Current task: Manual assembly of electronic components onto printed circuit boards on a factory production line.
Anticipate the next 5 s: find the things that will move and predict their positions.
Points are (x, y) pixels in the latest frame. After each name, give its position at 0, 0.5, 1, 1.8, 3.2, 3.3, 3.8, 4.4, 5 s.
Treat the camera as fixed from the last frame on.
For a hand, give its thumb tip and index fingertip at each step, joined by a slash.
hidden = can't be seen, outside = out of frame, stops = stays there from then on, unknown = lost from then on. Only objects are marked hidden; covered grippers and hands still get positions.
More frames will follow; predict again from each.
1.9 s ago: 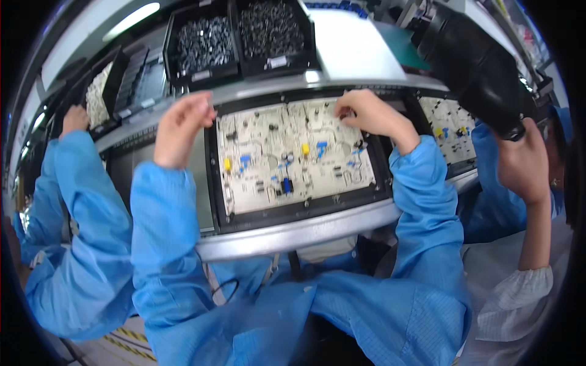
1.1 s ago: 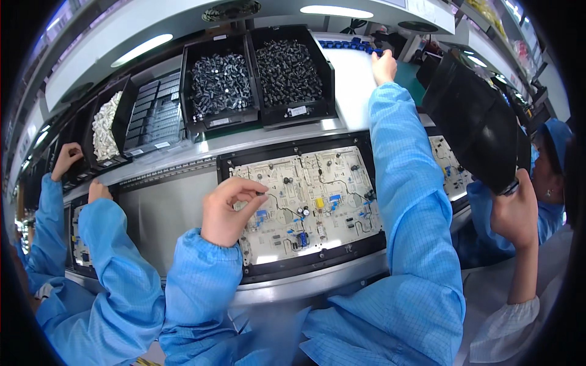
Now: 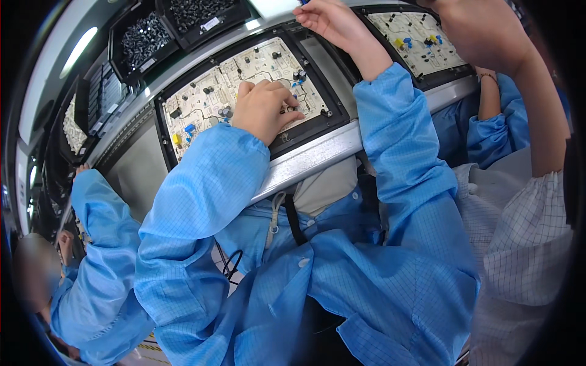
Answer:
blue and black transformer: (303, 2) (286, 18) (288, 87) (281, 109) (265, 130) (266, 129) (245, 138) stops
left hand: (300, 117)/(291, 107) (298, 118)/(287, 112) (265, 94)/(255, 80) (168, 37)/(164, 38) (23, 157)/(31, 136) (42, 178)/(46, 155) (143, 189)/(148, 175) (154, 193)/(155, 183) (157, 189)/(153, 178)
right hand: (307, 1)/outside (285, 30)/(278, 23) (296, 101)/(290, 55) (309, 119)/(300, 98) (303, 123)/(292, 108) (301, 123)/(289, 108) (247, 31)/(231, 23) outside outside

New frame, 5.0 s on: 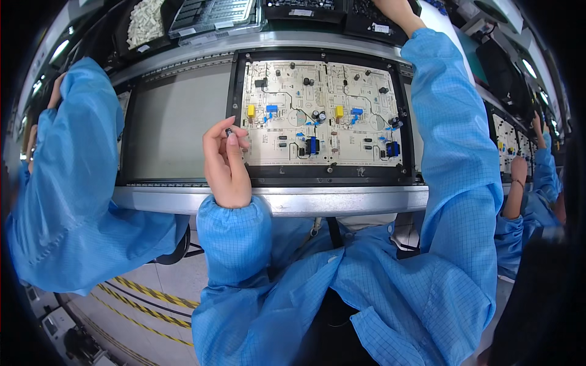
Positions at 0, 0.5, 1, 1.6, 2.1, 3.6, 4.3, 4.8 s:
black cylindrical capacitor: (228, 132) (221, 131) (228, 125) (299, 26) outside hidden hidden hidden
small black capacitor: hidden hidden hidden (405, 17) hidden hidden hidden (390, 75)
flat black rectangular component: hidden hidden hidden hidden hidden hidden (241, 19) (294, 64)
left hand: (231, 135)/(233, 120) (222, 136)/(221, 122) (228, 129)/(223, 115) (369, 7)/(366, 1) outside outside (237, 12)/(233, 19) (293, 68)/(296, 63)
right hand: outside outside (419, 19)/(421, 15) (409, 17)/(414, 15) (387, 8)/(393, 6) (382, 1)/outside outside (392, 79)/(389, 75)

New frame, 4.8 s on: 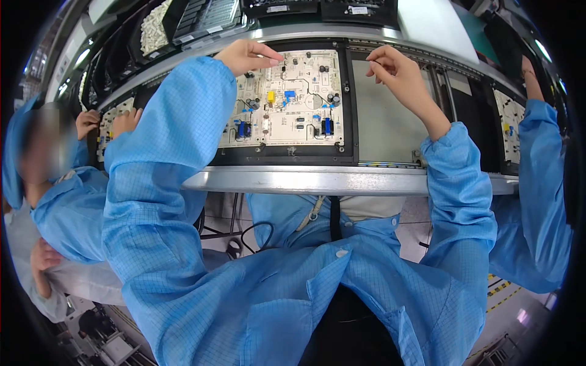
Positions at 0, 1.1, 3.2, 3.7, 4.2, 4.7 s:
small black capacitor: (370, 61) (355, 70) hidden hidden hidden hidden
flat black rectangular component: (279, 61) (270, 70) (313, 87) stops
white foam sheet: (433, 25) (433, 25) (433, 25) (433, 25) (433, 25) (419, 5)
left hand: (274, 65)/(279, 60) (264, 73)/(272, 60) (201, 44)/(208, 33) (404, 228)/(401, 212) (429, 217)/(438, 191) (391, 27)/(373, 37)
right hand: (372, 65)/(369, 61) (359, 77)/(355, 71) (509, 203)/(506, 204) (396, 213)/(396, 210) (512, 124)/(503, 109) (443, 13)/(450, 20)

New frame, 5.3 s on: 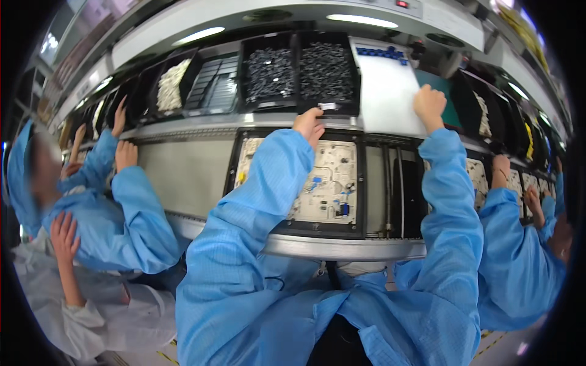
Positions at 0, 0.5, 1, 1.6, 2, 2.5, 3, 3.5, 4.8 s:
white foam sheet: (388, 91) (372, 109) stops
clear plastic component tray: (214, 84) (208, 87) (228, 83) (219, 85) (218, 84) (224, 83) (220, 89) (226, 84) (221, 109)
left hand: (321, 109)/(314, 114) (207, 108)/(196, 120) (213, 106)/(196, 117) (207, 104)/(188, 116) (205, 105)/(183, 112) (207, 106)/(200, 114) (194, 109)/(189, 109) (196, 117)/(191, 112) (250, 212)/(245, 204)
right hand: (419, 92)/(424, 93) (394, 131)/(388, 120) (410, 136)/(406, 129) (404, 140)/(399, 136) (399, 141)/(394, 137) (403, 146)/(398, 139) (377, 149)/(375, 142) (375, 154)/(374, 148) (370, 195)/(368, 189)

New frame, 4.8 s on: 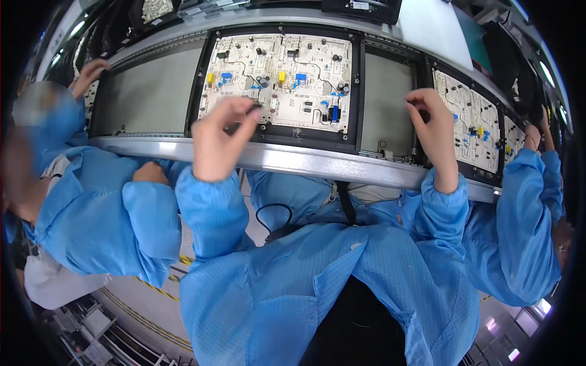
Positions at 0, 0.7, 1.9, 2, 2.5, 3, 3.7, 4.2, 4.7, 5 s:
small black capacitor: (408, 102) (425, 98) (409, 99) (407, 105) (408, 109) (436, 68) (402, 64) hidden hidden hidden
flat black rectangular component: (255, 108) (349, 154) (335, 167) (330, 173) (329, 165) (346, 92) (375, 45) (372, 50) (374, 53) (363, 61)
left hand: (257, 115)/(249, 105) (341, 157)/(345, 146) (326, 173)/(326, 161) (325, 179)/(323, 168) (320, 175)/(316, 166) (345, 102)/(347, 92) (370, 47)/(370, 42) (365, 51)/(366, 44) (366, 54)/(368, 50) (363, 64)/(364, 59)
right hand: (413, 107)/(412, 99) (427, 103)/(425, 98) (410, 106)/(410, 99) (412, 112)/(412, 105) (409, 112)/(413, 107) (438, 75)/(438, 70) (408, 65)/(406, 60) (404, 68)/(402, 62) outside outside

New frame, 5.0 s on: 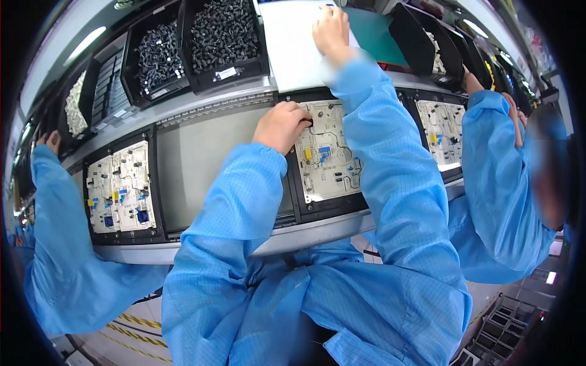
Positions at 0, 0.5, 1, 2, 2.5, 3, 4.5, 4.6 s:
blue and black transformer: hidden hidden hidden (376, 179) (341, 194) (347, 167) stops
flat black rectangular component: (308, 122) (315, 114) (301, 114) (289, 117) stops
left hand: (309, 122)/(309, 116) (305, 115)/(306, 108) (299, 115)/(301, 106) (175, 46)/(172, 42) (177, 53)/(169, 44) (177, 53)/(170, 51) (256, 83)/(254, 79) (257, 83)/(254, 79)
right hand: (327, 16)/(330, 7) (333, 3)/(339, 2) (324, 17)/(328, 13) (372, 188)/(382, 160) (344, 206)/(340, 178) (349, 178)/(347, 156) (354, 175)/(347, 153) (354, 173)/(346, 152)

